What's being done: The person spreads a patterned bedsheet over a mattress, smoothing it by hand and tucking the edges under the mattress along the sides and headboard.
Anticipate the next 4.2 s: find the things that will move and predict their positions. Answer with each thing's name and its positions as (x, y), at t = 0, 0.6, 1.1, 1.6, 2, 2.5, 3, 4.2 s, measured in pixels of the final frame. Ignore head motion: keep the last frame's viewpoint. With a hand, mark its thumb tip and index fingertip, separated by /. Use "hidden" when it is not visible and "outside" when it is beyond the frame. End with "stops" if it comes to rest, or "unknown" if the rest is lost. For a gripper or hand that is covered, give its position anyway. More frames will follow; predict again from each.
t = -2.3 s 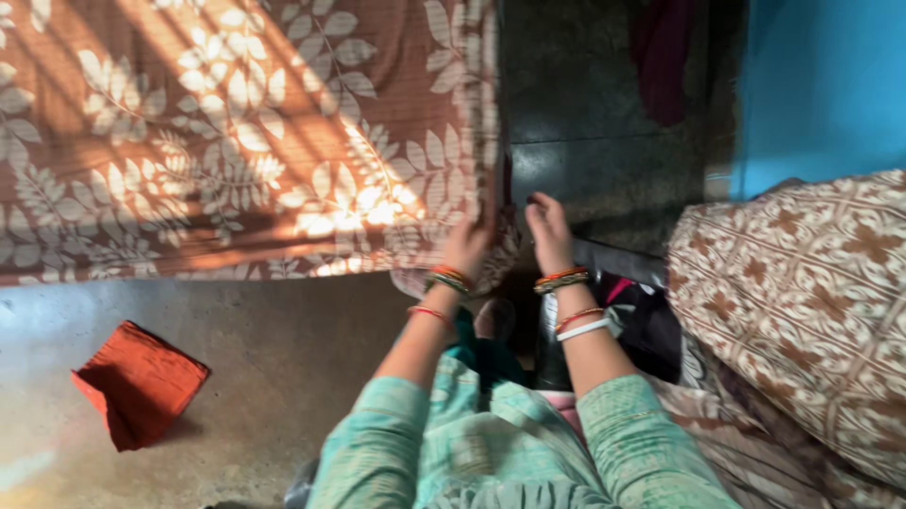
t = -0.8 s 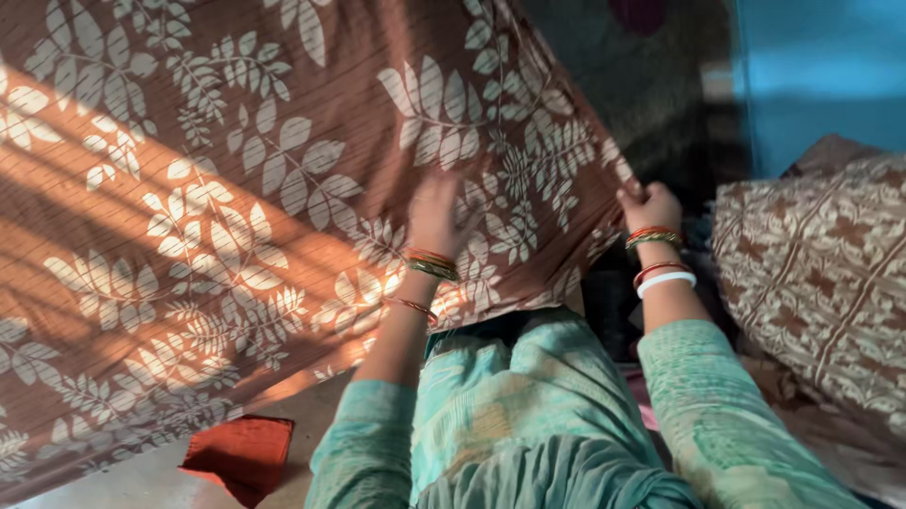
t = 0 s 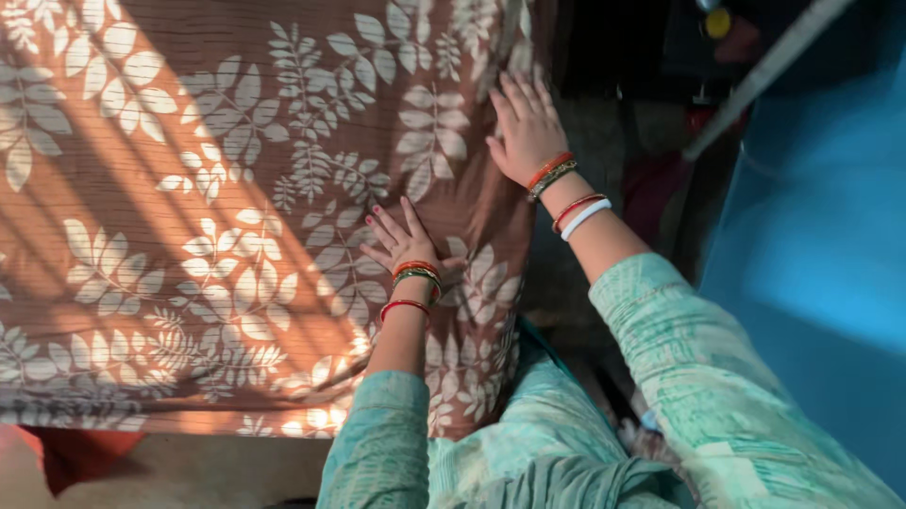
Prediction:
brown leaf-patterned bedsheet: (262, 212) (223, 172) (245, 189) (325, 192) (356, 212) (387, 238) (384, 250) (410, 223)
left hand: (462, 263)/(401, 195) (466, 254)/(397, 194) (467, 259)/(398, 195) (470, 255)/(400, 192) (469, 259)/(398, 194) (545, 186)/(578, 165) (430, 214)/(446, 201) (553, 222)/(556, 204)
right hand: (493, 140)/(496, 94) (487, 117)/(489, 84) (483, 115)/(484, 82) (482, 114)/(488, 80) (546, 54)/(561, 44) (520, 80)/(503, 90) (526, 126)/(502, 125) (520, 89)/(490, 110)

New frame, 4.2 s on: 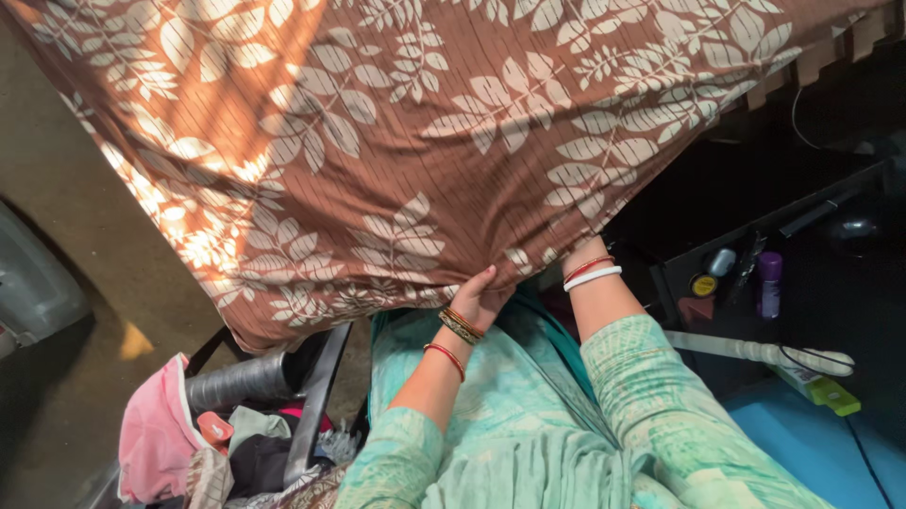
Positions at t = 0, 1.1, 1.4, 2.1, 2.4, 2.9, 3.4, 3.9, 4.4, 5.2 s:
brown leaf-patterned bedsheet: (403, 141) (410, 124) (408, 108) (428, 70) (419, 74) (424, 89) (396, 110) (308, 139) (273, 160) (258, 150)
left hand: (490, 270)/(504, 260) (371, 182)/(406, 158) (373, 179)/(397, 172) (436, 200)/(417, 183) (431, 214)/(407, 197) (338, 212)/(325, 212) (259, 276)/(252, 275) (170, 368)/(176, 362) (204, 328)/(207, 323) (232, 301)/(175, 273)
right hand: (588, 167)/(552, 151) (609, 146)/(571, 143) (720, 131)/(652, 131) (624, 73)/(585, 44) (619, 55)/(579, 26) (579, 106)/(537, 86) (409, 197)/(373, 204) (312, 226)/(297, 227) (288, 260)/(281, 256) (281, 261)/(287, 263)

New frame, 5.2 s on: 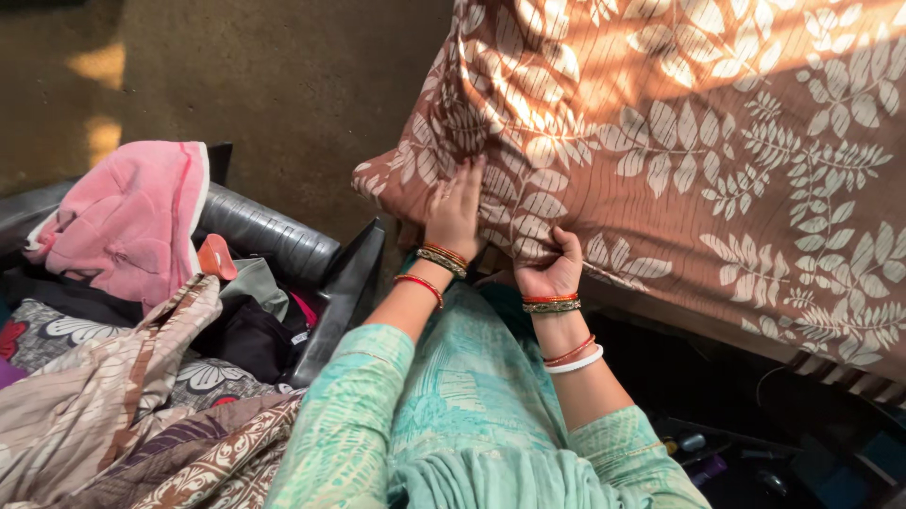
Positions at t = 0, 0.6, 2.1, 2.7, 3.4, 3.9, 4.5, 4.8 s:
brown leaf-patterned bedsheet: (665, 156) (699, 165) (685, 200) (701, 202) (699, 155) (751, 94) stops
left hand: (473, 211)/(478, 154) (540, 238)/(553, 230) (510, 111)/(508, 111) (521, 108)/(523, 98) (565, 102)/(571, 38) (575, 128)/(570, 53) (580, 124)/(582, 49) (571, 123)/(588, 48)
right hand: (555, 226)/(557, 231) (559, 249)/(559, 244) (507, 228)/(503, 224) (514, 261)/(534, 233) (597, 156)/(642, 121) (600, 155)/(636, 118) (612, 149)/(650, 113) (618, 145)/(653, 112)

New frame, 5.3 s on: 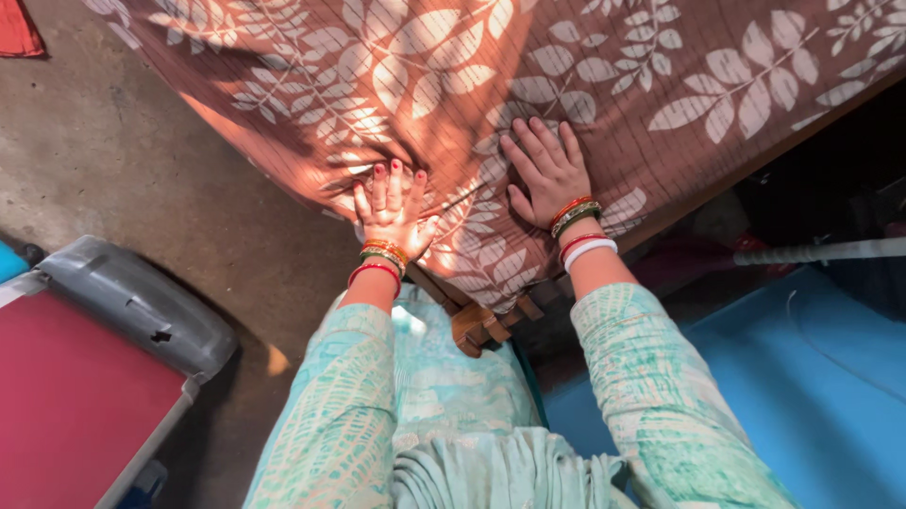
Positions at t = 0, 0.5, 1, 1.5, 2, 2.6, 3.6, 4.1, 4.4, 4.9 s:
brown leaf-patterned bedsheet: (495, 113) (495, 113) (495, 113) (495, 113) (316, 71) (322, 97) outside outside outside outside
left hand: (435, 222)/(421, 175) (431, 233)/(425, 181) (388, 233)/(416, 205) (354, 240)/(384, 229) (218, 119)/(276, 125) (196, 106)/(207, 103) outside outside outside outside
right hand: (513, 187)/(507, 139) (510, 180)/(508, 130) (514, 170)/(519, 123) (449, 213)/(470, 177) (339, 261)/(343, 245) (288, 235)/(286, 221) (261, 152)/(258, 164) (330, 172)/(318, 138) (338, 167)/(338, 149) (385, 143)/(359, 115)

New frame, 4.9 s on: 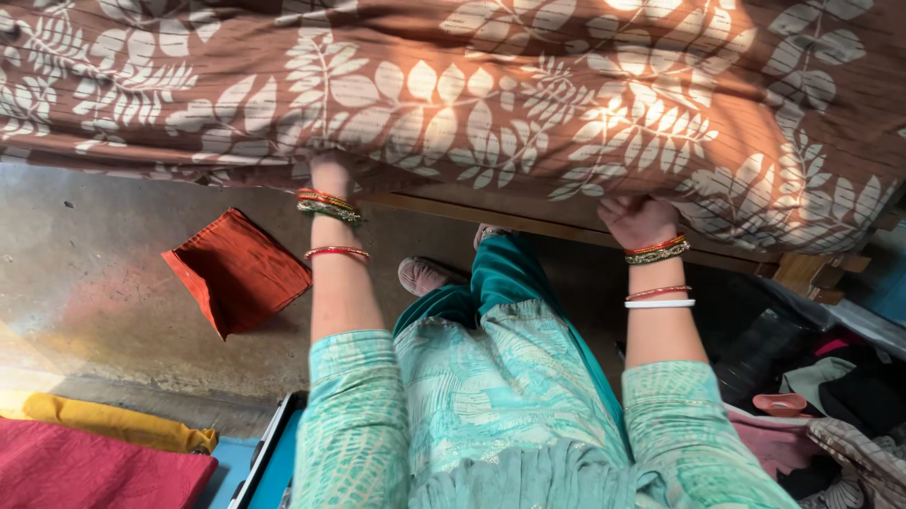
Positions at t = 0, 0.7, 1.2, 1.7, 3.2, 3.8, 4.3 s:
brown leaf-patterned bedsheet: (460, 99) (479, 95) (476, 108) (492, 103) (285, 53) (120, 34) (50, 13)
left hand: (359, 154)/(357, 158) (332, 102)/(359, 80) (291, 183)/(324, 143) (362, 119)/(295, 102) (124, 162)/(41, 125) outside outside
right hand: (653, 174)/(622, 168) (657, 166)/(620, 135) (641, 149)/(613, 128) (582, 165)/(574, 149) (335, 101)/(339, 54) (317, 99)/(322, 50) (318, 87)/(335, 53)

